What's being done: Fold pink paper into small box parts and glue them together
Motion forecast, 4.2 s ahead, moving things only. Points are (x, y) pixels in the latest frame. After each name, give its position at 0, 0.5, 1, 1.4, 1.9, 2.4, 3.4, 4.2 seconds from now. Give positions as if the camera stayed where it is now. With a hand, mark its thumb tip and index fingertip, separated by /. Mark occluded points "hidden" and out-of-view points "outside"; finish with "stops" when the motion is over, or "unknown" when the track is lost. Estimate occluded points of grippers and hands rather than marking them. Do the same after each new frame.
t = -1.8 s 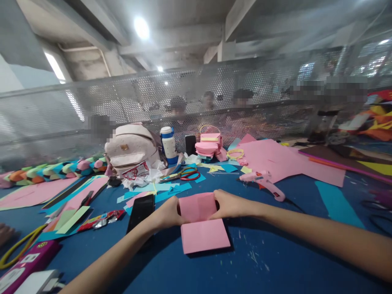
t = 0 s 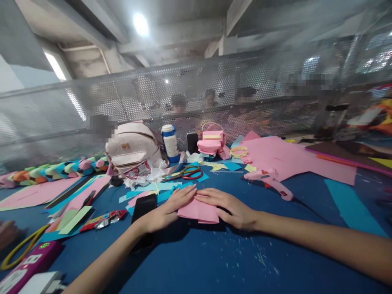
folded pink paper box: (198, 210) (200, 205) (200, 204) (202, 198) (204, 207) (199, 215) (203, 219) (208, 221)
left hand: (180, 215)/(197, 191) (194, 212)/(198, 191) (198, 210)/(178, 180) (194, 206)/(179, 176) (201, 219)/(198, 187) (195, 225)/(196, 189) (195, 214)/(203, 192) (194, 222)/(202, 199)
right hand: (212, 212)/(196, 198) (205, 210)/(196, 193) (205, 202)/(201, 182) (210, 192)/(205, 177) (211, 189)/(202, 185) (208, 203)/(198, 185) (213, 223)/(192, 210) (215, 210)/(201, 227)

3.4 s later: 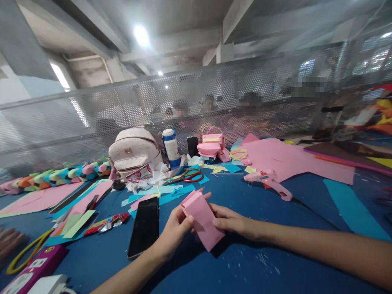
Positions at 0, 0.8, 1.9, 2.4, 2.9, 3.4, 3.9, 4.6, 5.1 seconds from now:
folded pink paper box: (203, 220) (208, 222) (203, 219) (205, 218) (205, 218) (200, 212) (201, 195) stops
light blue paper strip: hidden hidden hidden (161, 191) (167, 190) (164, 181) (163, 170) (217, 235) (219, 238)
left hand: (195, 214)/(203, 193) (195, 221)/(202, 201) (188, 197)/(186, 190) (188, 201)/(192, 195) (168, 185)/(169, 181) (165, 179)/(164, 177) (165, 156)/(163, 156) (190, 240)/(197, 233) (200, 233)/(209, 233)
right hand: (214, 223)/(193, 211) (214, 210)/(202, 227) (208, 214)/(200, 194) unknown

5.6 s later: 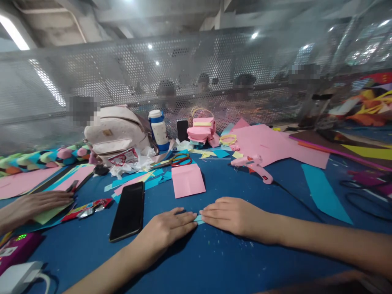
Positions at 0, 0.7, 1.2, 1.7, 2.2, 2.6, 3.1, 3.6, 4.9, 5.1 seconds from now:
light blue paper strip: (199, 219) (199, 220) (198, 220) (188, 219) (180, 220) (173, 223) (182, 219) (192, 217) (198, 211) (193, 213)
left hand: (185, 232)/(204, 225) (187, 238)/(199, 230) (185, 239)/(197, 229) (175, 246)/(189, 230) (153, 249)/(167, 235) (164, 252)/(171, 233) (169, 251)/(173, 229) (167, 250)/(173, 229) (186, 209)/(184, 225) (171, 215)/(170, 232)
right hand: (216, 222)/(201, 222) (218, 224)/(203, 223) (216, 224)/(204, 221) (208, 233)/(196, 220) (204, 236)/(196, 221) (185, 257)/(175, 223) (205, 249)/(198, 214) (229, 233)/(219, 207) (208, 203)/(213, 207) (212, 203)/(217, 208)

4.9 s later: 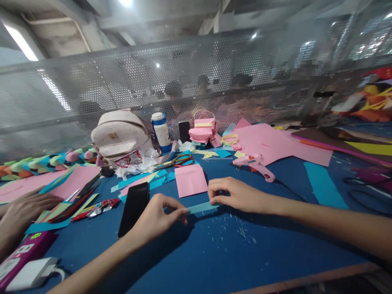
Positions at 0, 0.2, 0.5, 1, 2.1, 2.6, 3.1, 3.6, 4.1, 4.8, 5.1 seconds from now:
light blue paper strip: (202, 208) (197, 210) (191, 208) (182, 201) (192, 200) (193, 210) (213, 244) (213, 230) (211, 233) (204, 234) (200, 235)
left hand: (190, 207)/(188, 223) (176, 212)/(175, 229) (163, 200)/(162, 210) (187, 203)/(190, 217) (172, 213)/(179, 223) (174, 247)/(189, 227) (186, 193)/(196, 192) (202, 195)/(201, 194) (202, 201)/(193, 196) (199, 198)/(190, 193) (199, 197)/(188, 192)
right hand: (211, 201)/(216, 205) (215, 201)/(219, 206) (212, 199)/(216, 205) (187, 201)/(187, 202) (207, 178)/(206, 184) (214, 173)/(215, 177) (200, 178)/(198, 187) (193, 183)/(191, 176) (190, 190)/(191, 187) (189, 196)/(192, 196) (191, 190)/(196, 196)

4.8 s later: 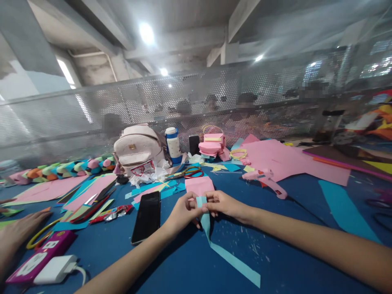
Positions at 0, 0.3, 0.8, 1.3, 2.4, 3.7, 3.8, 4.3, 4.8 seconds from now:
light blue paper strip: (215, 247) (211, 247) (211, 245) (212, 247) (215, 248) (214, 247) (215, 247) (212, 244) (216, 238)
right hand: (200, 206)/(202, 207) (201, 200)/(206, 207) (202, 199)/(206, 206) (201, 204)/(205, 210) (202, 203)/(207, 207) (202, 201)/(210, 205) stops

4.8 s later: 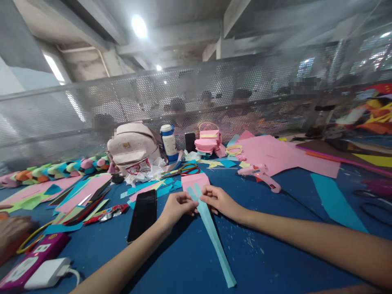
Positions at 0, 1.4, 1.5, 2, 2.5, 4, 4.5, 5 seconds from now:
light blue paper strip: (213, 234) (210, 225) (208, 225) (208, 220) (207, 217) (191, 193) (218, 224) (210, 244)
left hand: (203, 202)/(195, 204) (203, 202)/(198, 203) (203, 203)/(199, 204) (204, 202)/(200, 203) (204, 203)/(200, 204) (192, 190)/(189, 194) (200, 196)/(204, 196) (204, 203)/(194, 199)
right hand: (198, 196)/(204, 200) (198, 195)/(204, 201) (198, 195)/(204, 201) (199, 196)/(204, 201) (199, 197)/(203, 202) (198, 199)/(203, 202) (203, 192)/(199, 191) (199, 205)/(197, 209)

